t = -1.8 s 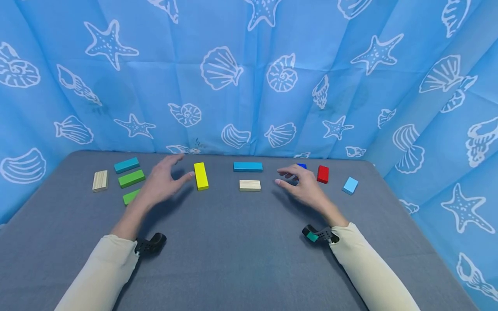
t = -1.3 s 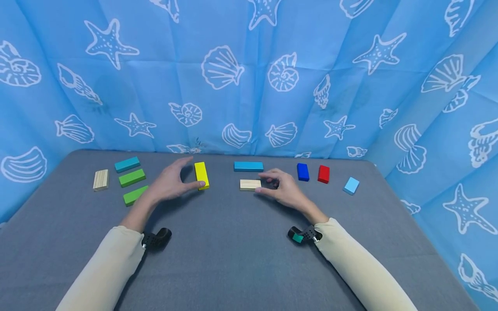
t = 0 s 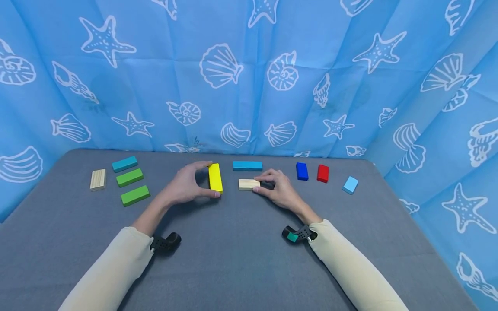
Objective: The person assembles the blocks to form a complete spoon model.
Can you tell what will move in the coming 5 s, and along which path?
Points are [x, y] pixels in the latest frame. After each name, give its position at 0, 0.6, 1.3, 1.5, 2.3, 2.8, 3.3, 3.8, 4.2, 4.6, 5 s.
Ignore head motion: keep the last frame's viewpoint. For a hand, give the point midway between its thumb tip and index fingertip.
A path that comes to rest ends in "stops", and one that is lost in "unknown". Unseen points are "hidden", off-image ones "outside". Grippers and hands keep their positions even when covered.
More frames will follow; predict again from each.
yellow block: [216, 178] [247, 213] [250, 223] stops
plain wooden block: [249, 184] [249, 184] [249, 184] [249, 184] [249, 184] [250, 184] [247, 197] stops
left hand: [220, 178] [252, 212] [256, 222] [256, 223] [252, 221] unknown
right hand: [259, 185] [259, 185] [259, 185] [259, 185] [259, 185] [259, 185] [257, 195] stops

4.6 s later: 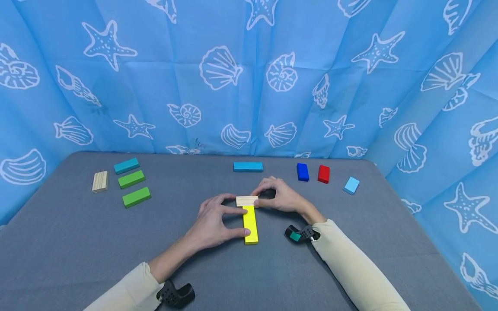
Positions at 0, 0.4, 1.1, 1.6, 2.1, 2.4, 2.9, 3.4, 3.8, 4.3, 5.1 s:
light blue block: [352, 185] [352, 185] [352, 185] [352, 185] [352, 185] [352, 185] [352, 185] [351, 185] [351, 185] [352, 185] [322, 183]
right hand: [258, 200] [258, 200] [258, 199] [262, 193] [296, 182] [320, 177] [356, 178] [358, 183] [358, 183] [359, 184] [328, 183]

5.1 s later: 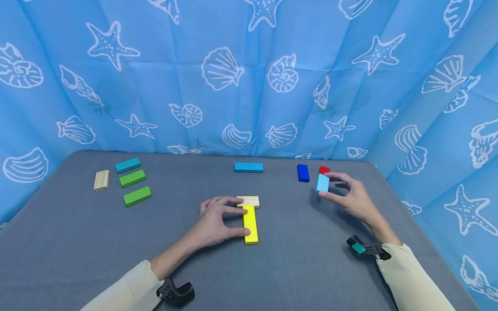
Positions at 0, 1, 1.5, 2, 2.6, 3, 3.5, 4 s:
light blue block: [322, 183] [275, 218] [266, 239] [257, 253] [254, 255] stops
right hand: [328, 184] [281, 218] [270, 237] [261, 250] [257, 253] [257, 256] stops

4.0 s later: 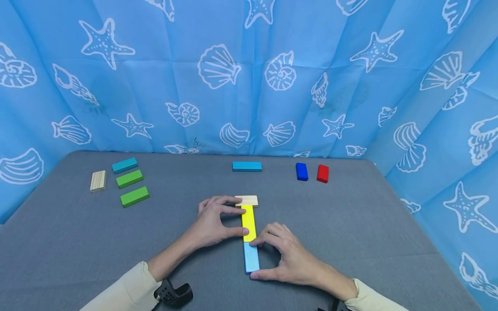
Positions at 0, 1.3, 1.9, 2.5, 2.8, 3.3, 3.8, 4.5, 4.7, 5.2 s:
red block: [322, 174] [322, 174] [322, 174] [323, 172] [324, 173] [314, 172] [289, 200] [266, 252] [263, 259] [259, 277]
right hand: [255, 258] [309, 188] [333, 172] [329, 173] [330, 173] [318, 172] [294, 199] [268, 249] [264, 257] [259, 275]

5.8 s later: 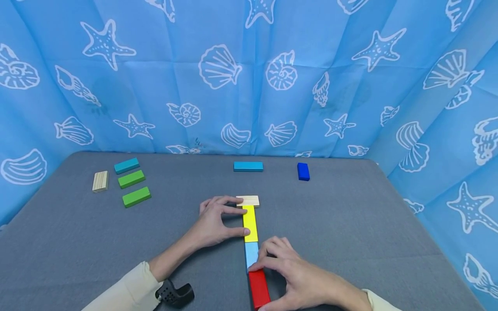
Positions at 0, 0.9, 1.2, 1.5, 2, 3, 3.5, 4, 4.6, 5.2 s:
right hand: [258, 287] [260, 295] [260, 295] [259, 295] [259, 293] [279, 208] [275, 180] [269, 169] [263, 164] [262, 166]

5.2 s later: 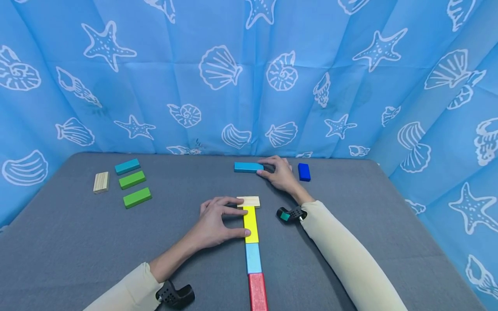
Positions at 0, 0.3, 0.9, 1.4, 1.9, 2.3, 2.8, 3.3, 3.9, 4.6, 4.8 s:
long teal block: [249, 168] [250, 169] [249, 179] [246, 189] stops
right hand: [263, 167] [263, 168] [264, 179] [261, 188] [261, 190] [261, 190] [262, 191] [262, 191] [263, 191] [265, 186] [274, 178]

